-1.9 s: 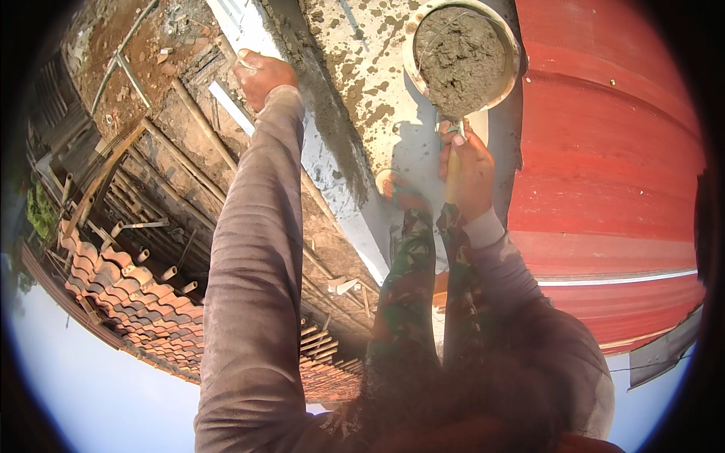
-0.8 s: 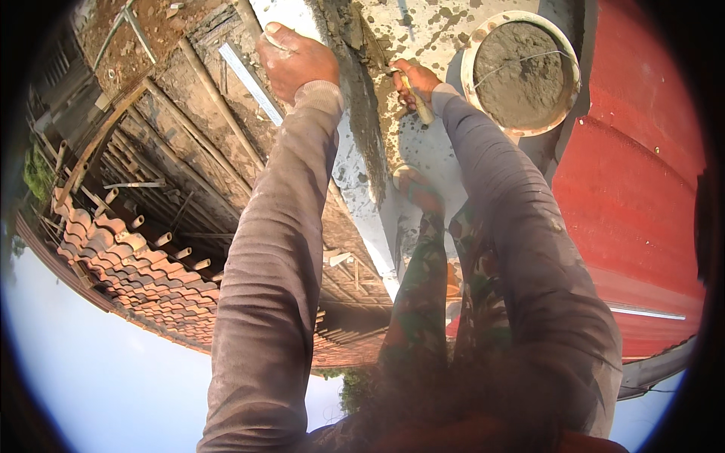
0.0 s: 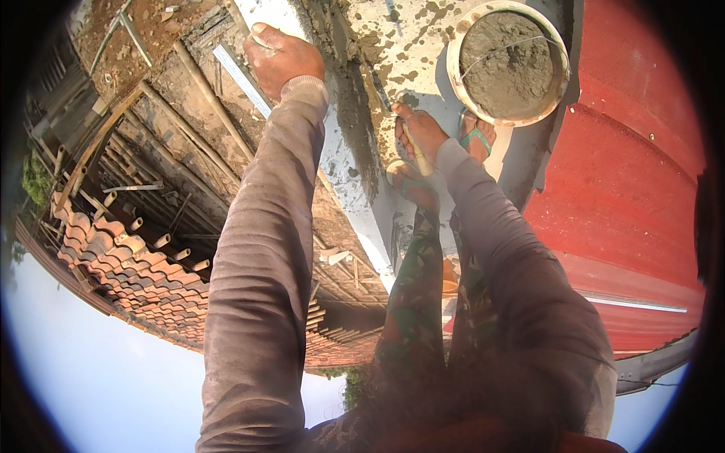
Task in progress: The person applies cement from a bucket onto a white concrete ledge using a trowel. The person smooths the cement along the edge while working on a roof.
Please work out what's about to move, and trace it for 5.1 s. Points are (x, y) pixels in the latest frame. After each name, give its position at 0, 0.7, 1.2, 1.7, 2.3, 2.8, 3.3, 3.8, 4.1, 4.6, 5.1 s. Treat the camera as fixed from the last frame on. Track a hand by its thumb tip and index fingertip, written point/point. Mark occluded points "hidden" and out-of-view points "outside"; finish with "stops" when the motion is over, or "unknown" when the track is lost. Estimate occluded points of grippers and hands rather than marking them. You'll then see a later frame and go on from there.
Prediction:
trowel with wooden handle: (392, 111) (390, 95) (387, 88) (362, 83) (355, 55) (407, 153) (499, 94) (512, 131) (434, 125) (387, 158) (353, 97)
left hand: (257, 29)/(253, 41) (258, 30)/(254, 40) (258, 29)/(253, 43) (260, 30)/(260, 40) (258, 30)/(259, 42) (256, 26)/(250, 38) (278, 60)/(280, 53) (280, 68)/(281, 65) (279, 69)/(278, 65) (285, 68)/(287, 67) (289, 68)/(284, 70)
right hand: (395, 106)/(401, 134) (396, 91)/(400, 114) (398, 85)/(401, 108) (373, 80)/(379, 107) (361, 51)/(375, 79) (420, 168)/(418, 180) (493, 113)/(501, 113) (509, 150)/(501, 151) (413, 144)/(423, 137) (400, 148)/(396, 171) (362, 93)/(368, 121)

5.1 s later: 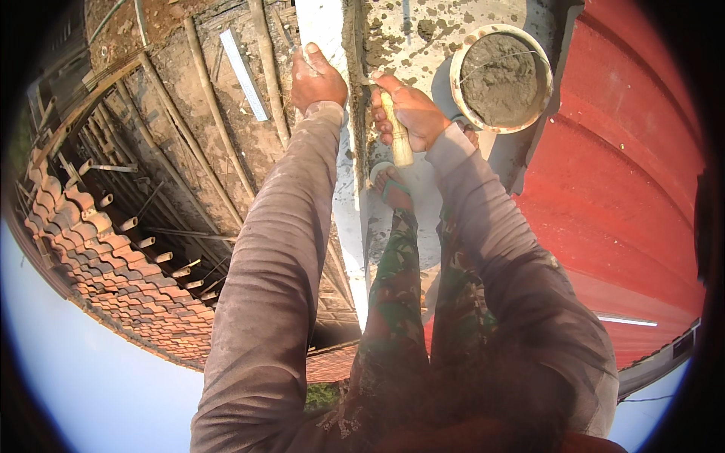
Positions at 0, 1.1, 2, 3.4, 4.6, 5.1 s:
trowel with wooden handle: (367, 82) (368, 72) (421, 123) (499, 26) (373, 72) (366, 50)
left hand: (313, 47)/(302, 52) (308, 42)/(302, 46) (305, 35)/(291, 37) (306, 29)/(293, 27) (314, 31)/(300, 29) (313, 31)/(301, 29)
right hand: (376, 79)/(377, 105) (377, 74)/(381, 98) (436, 123)/(437, 146) (462, 38)/(461, 30) (381, 64)/(382, 83) (375, 43)/(376, 66)

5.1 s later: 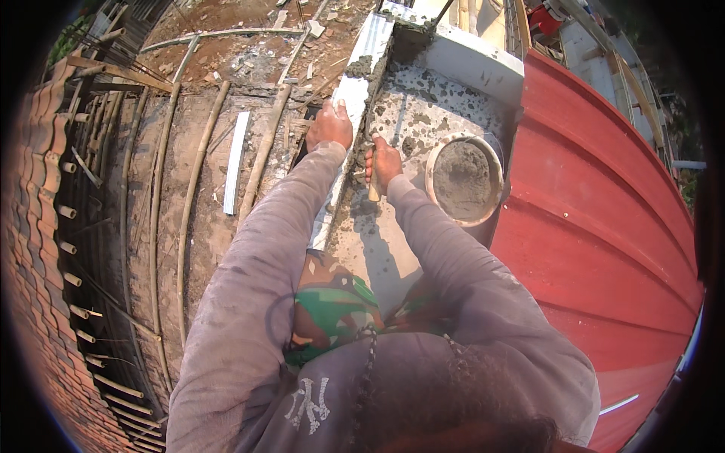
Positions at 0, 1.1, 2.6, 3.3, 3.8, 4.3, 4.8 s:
trowel with wooden handle: (367, 138) (407, 83) (413, 75) (382, 98) (385, 92) (436, 185) (468, 198)
left hand: (341, 103)/(328, 105) (339, 104)/(317, 90) (338, 113)/(319, 101) stops
right hand: (376, 134)/(369, 155) (410, 92)/(419, 96) (392, 82)/(389, 87) (391, 99)/(384, 118) (392, 96)/(385, 113) (442, 194)/(442, 209) (468, 215)/(470, 217)

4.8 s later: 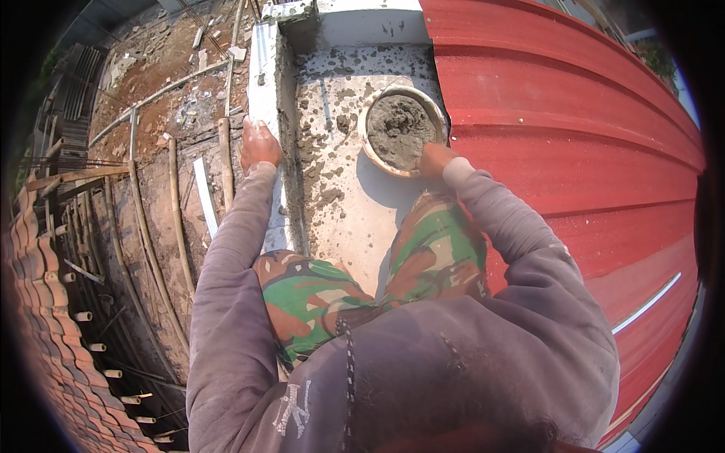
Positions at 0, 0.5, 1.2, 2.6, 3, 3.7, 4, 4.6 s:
trowel with wooden handle: (417, 147) (416, 144) (307, 57) (303, 71) (304, 113) (300, 117) (315, 175) (422, 151)
left hand: (261, 124)/(244, 119) (264, 125)/(245, 121) (259, 129)/(240, 128) (266, 125)/(247, 122) (264, 125)/(244, 123) (265, 124)/(245, 122) (264, 128)/(246, 124) (340, 422)/(337, 411)
right hand: (423, 163)/(428, 164) (431, 147)/(427, 160) (293, 68)/(293, 71) (310, 71)/(310, 86) (313, 107)/(312, 124) (308, 112)/(309, 125) (321, 171)/(324, 188) (432, 156)/(438, 156)

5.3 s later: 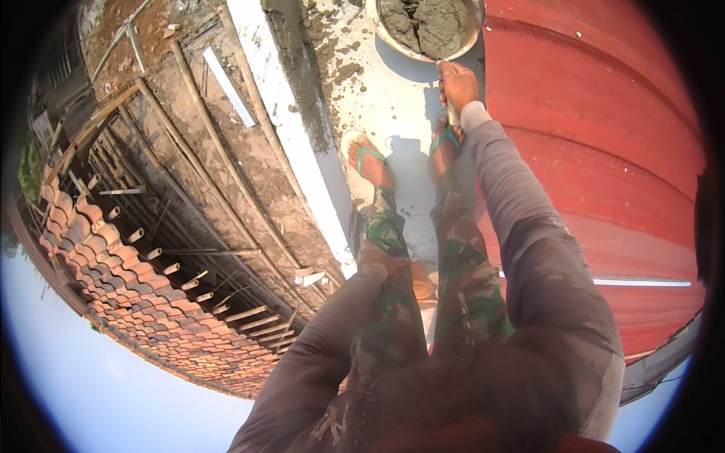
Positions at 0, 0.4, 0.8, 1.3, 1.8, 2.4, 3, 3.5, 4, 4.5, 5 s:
trowel with wooden handle: (441, 54) (439, 65) (345, 104) (336, 84) (330, 114) (461, 49) (446, 42) (403, 71) (357, 91) (332, 80) (328, 116)
right hand: (440, 65)/(438, 76) (419, 80)/(415, 85) (329, 121)/(335, 125) (339, 79)/(342, 98) (335, 110)/(340, 130) (459, 69)/(473, 73) (448, 48)/(450, 64) (377, 86)/(382, 87) (362, 97)/(359, 106) (336, 72)/(344, 91) (332, 117)/(337, 135)

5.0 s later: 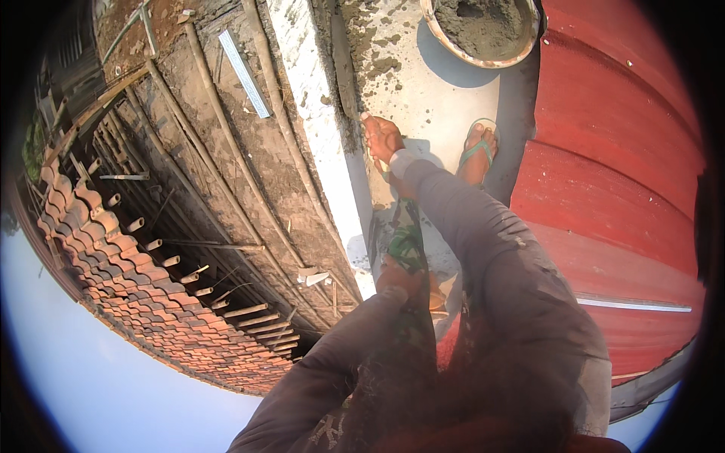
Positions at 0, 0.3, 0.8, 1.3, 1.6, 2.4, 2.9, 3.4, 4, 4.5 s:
trowel with wooden handle: (358, 113) (368, 65) (362, 108) (411, 102) (506, 35) (478, 49) (378, 62) (350, 52) (367, 94) (363, 76)
left hand: (423, 272)/(381, 254) (423, 273)/(383, 254) (424, 272)/(385, 254) (399, 230)/(373, 211) (318, 117)/(285, 68) (315, 117)/(290, 51) (316, 117)/(291, 52) (316, 118)/(294, 54) (316, 111)/(295, 50) (315, 111)/(295, 47)
right hand: (363, 115)/(367, 136) (376, 56)/(378, 78) (370, 102)/(372, 123) (423, 113)/(426, 135) (513, 48)/(521, 50) (456, 71)/(456, 61) (388, 63)/(380, 80) (358, 46)/(360, 71) (370, 81)/(374, 102) (369, 68)/(369, 95)

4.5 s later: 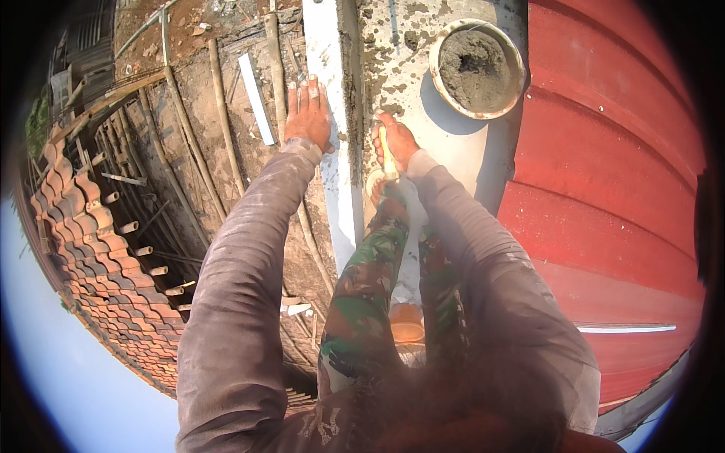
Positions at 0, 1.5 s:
trowel with wooden handle: (374, 120) (512, 123)
left hand: (328, 145)/(320, 85) (331, 131)/(320, 64)
right hand: (380, 113)/(377, 137) (518, 143)/(518, 127)

